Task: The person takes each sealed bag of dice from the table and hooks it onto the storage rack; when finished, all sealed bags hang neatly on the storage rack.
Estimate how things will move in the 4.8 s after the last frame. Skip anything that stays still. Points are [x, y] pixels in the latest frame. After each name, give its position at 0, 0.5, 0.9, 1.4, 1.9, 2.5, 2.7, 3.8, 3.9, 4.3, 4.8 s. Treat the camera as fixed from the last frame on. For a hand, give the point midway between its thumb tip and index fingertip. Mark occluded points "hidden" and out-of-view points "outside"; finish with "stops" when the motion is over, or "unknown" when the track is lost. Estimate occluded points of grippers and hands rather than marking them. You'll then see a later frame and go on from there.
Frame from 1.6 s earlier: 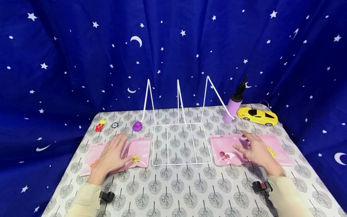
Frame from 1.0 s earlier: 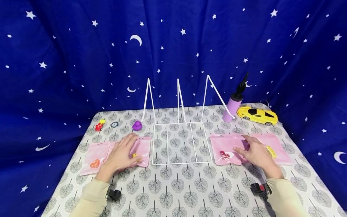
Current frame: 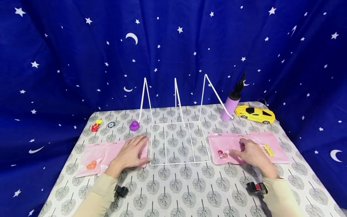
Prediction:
right hand: [240, 146] [235, 148] [234, 146] [233, 145] [231, 145] [230, 143] [230, 143] [231, 145] [231, 145] [233, 146] [235, 146]

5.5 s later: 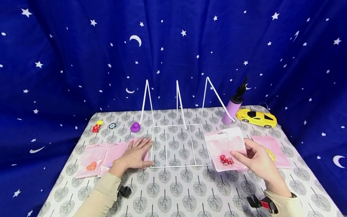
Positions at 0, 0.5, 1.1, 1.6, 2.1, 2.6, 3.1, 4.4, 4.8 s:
pink sealed bag of red dice: [226, 149] [227, 149] [230, 148] [233, 147] [233, 141] [233, 139] [229, 135] [220, 118] [219, 115]
right hand: [238, 150] [240, 151] [244, 148] [247, 146] [247, 140] [245, 138] [242, 133] [230, 115] [229, 113]

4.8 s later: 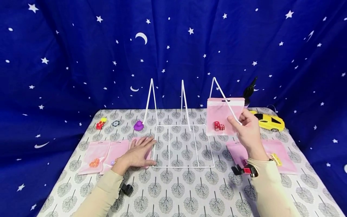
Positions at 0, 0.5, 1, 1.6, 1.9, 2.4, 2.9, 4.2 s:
pink sealed bag of red dice: [224, 117] [224, 113] [223, 110] [220, 106] [217, 103] [215, 101] [215, 99] [214, 97]
right hand: [235, 115] [234, 112] [233, 109] [229, 105] [227, 102] [224, 100] [224, 98] [225, 109]

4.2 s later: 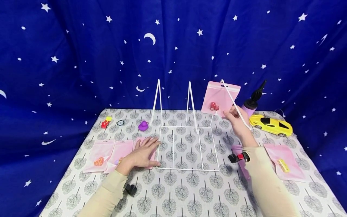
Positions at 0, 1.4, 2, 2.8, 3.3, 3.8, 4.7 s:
right hand: [231, 112] [245, 130] [254, 136] [265, 143] [266, 146] [265, 149] [261, 152]

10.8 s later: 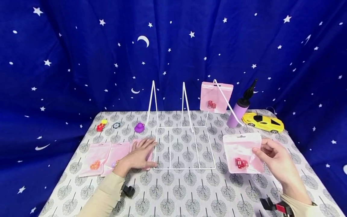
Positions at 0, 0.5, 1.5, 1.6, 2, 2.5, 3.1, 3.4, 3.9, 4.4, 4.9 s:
pink sealed bag of red dice: [243, 154] [241, 153] [240, 144] [239, 143] [236, 139] [230, 129] [223, 118] [221, 114] [218, 109] [217, 106] [217, 103]
right hand: [259, 149] [260, 148] [260, 139] [260, 137] [255, 133] [248, 125] [240, 115] [238, 111] [235, 105] [233, 102] [233, 100]

